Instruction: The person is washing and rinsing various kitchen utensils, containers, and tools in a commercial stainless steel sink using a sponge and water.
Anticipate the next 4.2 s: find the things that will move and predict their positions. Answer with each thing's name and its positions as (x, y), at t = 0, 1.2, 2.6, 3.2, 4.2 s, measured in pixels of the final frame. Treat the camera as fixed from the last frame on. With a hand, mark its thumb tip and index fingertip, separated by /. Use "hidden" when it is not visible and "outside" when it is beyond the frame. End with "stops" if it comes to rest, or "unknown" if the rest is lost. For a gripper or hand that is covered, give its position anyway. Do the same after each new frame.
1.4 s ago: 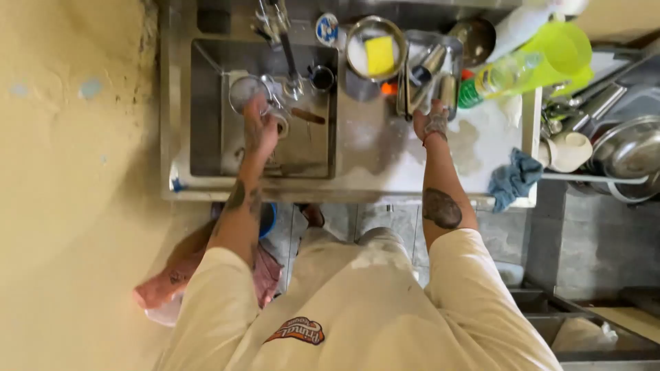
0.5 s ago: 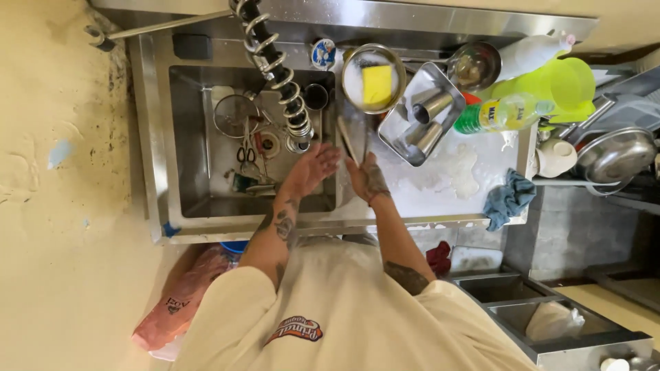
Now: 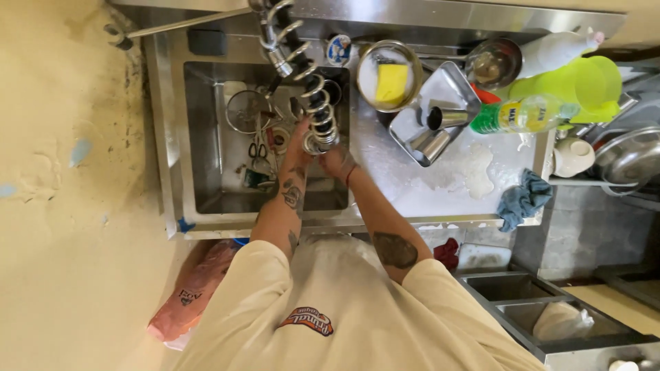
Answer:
metal tongs: (307, 124) (293, 124) (376, 131) (382, 133) (380, 169)
yellow and green sponge: (391, 83) (391, 83) hidden (383, 126) (402, 132)
left hand: (315, 103)/(323, 116) (296, 111)/(303, 127) (382, 177)/(375, 153) (377, 164)/(377, 171) (381, 182)/(382, 193)
right hand: (319, 156)/(319, 152) (310, 157)/(313, 170) (371, 125)/(364, 119) (379, 124)/(377, 121) (393, 118)/(394, 121)

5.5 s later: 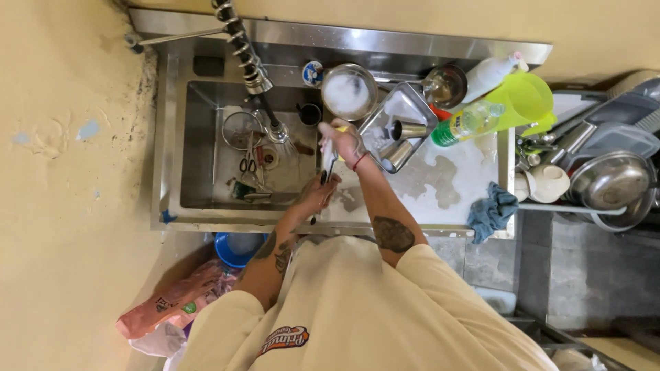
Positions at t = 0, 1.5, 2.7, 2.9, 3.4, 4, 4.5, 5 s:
metal tongs: (328, 165) (288, 124) (277, 124) (285, 121) (284, 142) (287, 141) (289, 124) (286, 139)
yellow and green sponge: (339, 134) (350, 94) stops
left hand: (337, 179)/(338, 183) (286, 119)/(301, 128) (286, 119)/(289, 123) (293, 125)/(294, 128) (280, 118)/(284, 122) (288, 123)/(295, 127) (287, 122)/(285, 119) (288, 114)/(293, 120)
right hand: (319, 126)/(326, 126) (296, 139)/(299, 144) (283, 132)/(276, 138) (289, 136)/(281, 141) (281, 153)/(284, 162) (285, 133)/(279, 139) (271, 124)/(272, 128) (279, 150)/(287, 144)

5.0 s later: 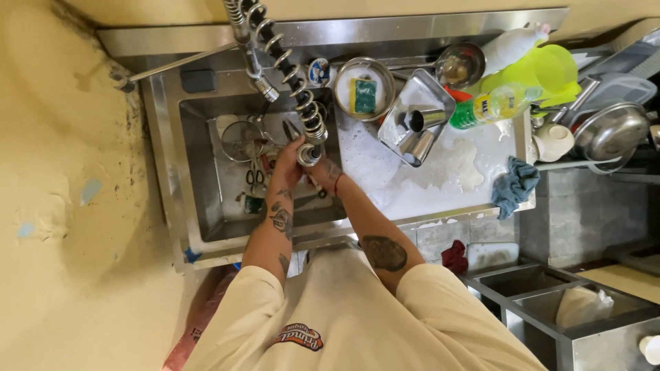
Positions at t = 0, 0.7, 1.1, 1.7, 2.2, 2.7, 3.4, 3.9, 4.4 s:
metal tongs: (303, 153) (312, 161) (346, 168) (601, 126) hidden hidden hidden hidden hidden
tapered steel cup: (426, 120) (426, 120) (426, 120) (426, 120) (426, 120) (415, 114) (297, 153) (302, 156) (298, 150)
left hand: (304, 128)/(307, 130) (290, 127)/(302, 127) (273, 131)/(279, 126) (334, 181)/(332, 177) (394, 149)/(393, 140) (423, 119)/(410, 122) (293, 139)/(286, 141) (291, 152)/(293, 154) (293, 146)/(297, 149)
right hand: (298, 165)/(303, 156) (312, 174)/(319, 156) (363, 186)/(357, 191) (596, 135)/(585, 145) (534, 154)/(529, 156) (568, 169)/(574, 161) (306, 139)/(307, 141) (319, 165)/(317, 152) (298, 159)/(307, 148)

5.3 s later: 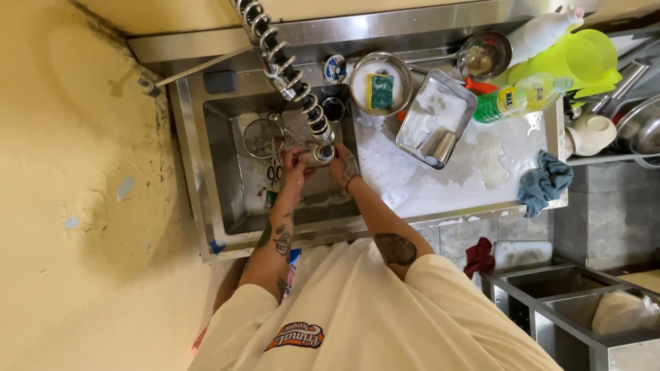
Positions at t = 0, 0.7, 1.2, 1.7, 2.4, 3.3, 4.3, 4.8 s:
tapered steel cup: (310, 159) (309, 162) (303, 153) (312, 156) (308, 159) (595, 138) hidden hidden
small steel cup: (438, 146) (438, 146) (438, 146) (438, 146) (438, 146) (438, 146) (335, 156) (311, 145)
left hand: (303, 152)/(297, 146) (302, 170)/(304, 152) (323, 158)/(304, 144) (327, 159)/(314, 149) (330, 166)/(304, 152) (456, 148)/(442, 122) (333, 148)/(330, 155) (311, 143)/(302, 137)
right hand: (325, 149)/(322, 152) (303, 169)/(309, 158) (313, 160)/(319, 140) (323, 171)/(331, 150) (320, 167)/(324, 143) (600, 143)/(608, 151) (403, 160)/(399, 139) (312, 147)/(316, 136)

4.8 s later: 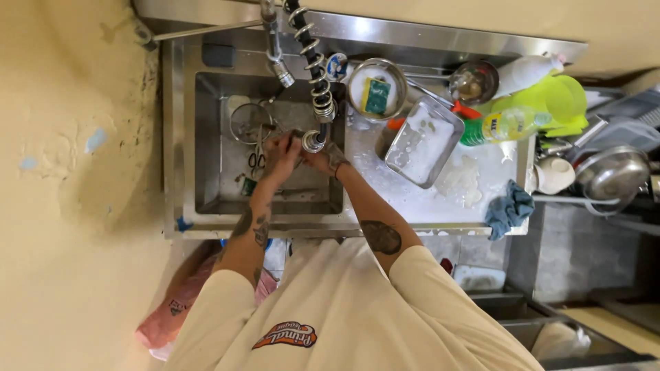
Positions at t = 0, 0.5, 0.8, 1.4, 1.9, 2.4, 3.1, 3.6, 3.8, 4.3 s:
small steel cup: (300, 142) (305, 148) (303, 141) (302, 152) (302, 149) (297, 146) (303, 155) (302, 155) (313, 150) (304, 154)
left hand: (302, 139)/(292, 133) (302, 141)/(301, 140) (302, 145)/(295, 140) (293, 147)/(294, 145) (289, 144)/(302, 149) (300, 144)/(292, 137) (290, 150)/(304, 156) (290, 155)/(291, 155) (288, 160)/(289, 150) (303, 163)/(296, 148)
right hand: (299, 145)/(305, 135) (308, 140)/(309, 142) (316, 131)/(314, 134) (294, 151)/(306, 142) (299, 160)/(311, 145) (309, 157)/(315, 148) (299, 160)/(307, 152) (298, 159)/(314, 141) (304, 164)/(316, 147) (319, 149)/(308, 156)

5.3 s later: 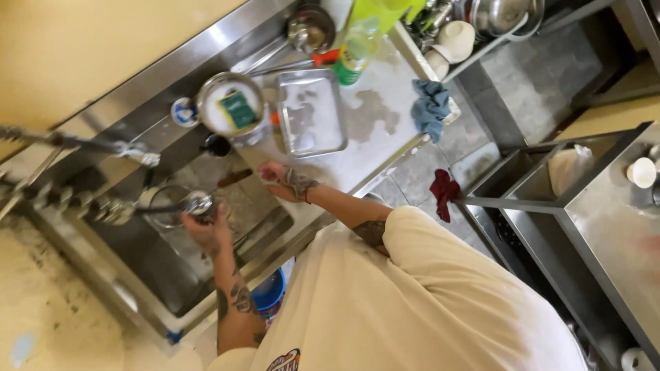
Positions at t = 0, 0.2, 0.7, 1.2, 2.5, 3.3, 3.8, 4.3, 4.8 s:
small steel cup: (204, 211) (231, 223) (379, 126) (462, 12) hidden hidden hidden hidden hidden
rectangular steel tray: (311, 112) (311, 112) (311, 112) (311, 112) (238, 205) (203, 202) (220, 208) (212, 191) (206, 201)
left hand: (225, 203)/(193, 205) (226, 206)/(227, 213) (372, 118)/(372, 128) (374, 136)/(375, 131) (215, 242)/(212, 243) (205, 216)/(199, 215) (225, 181)/(207, 172) (212, 197)/(198, 193) (215, 173)/(192, 184)
right hand: (266, 187)/(259, 169) (287, 182)/(278, 168) (389, 137)/(381, 117) (463, 19)/(476, 10) (327, 135)/(320, 131) (214, 172)/(218, 180) (232, 164)/(229, 163) (219, 162)/(222, 170) (201, 183)/(207, 193)

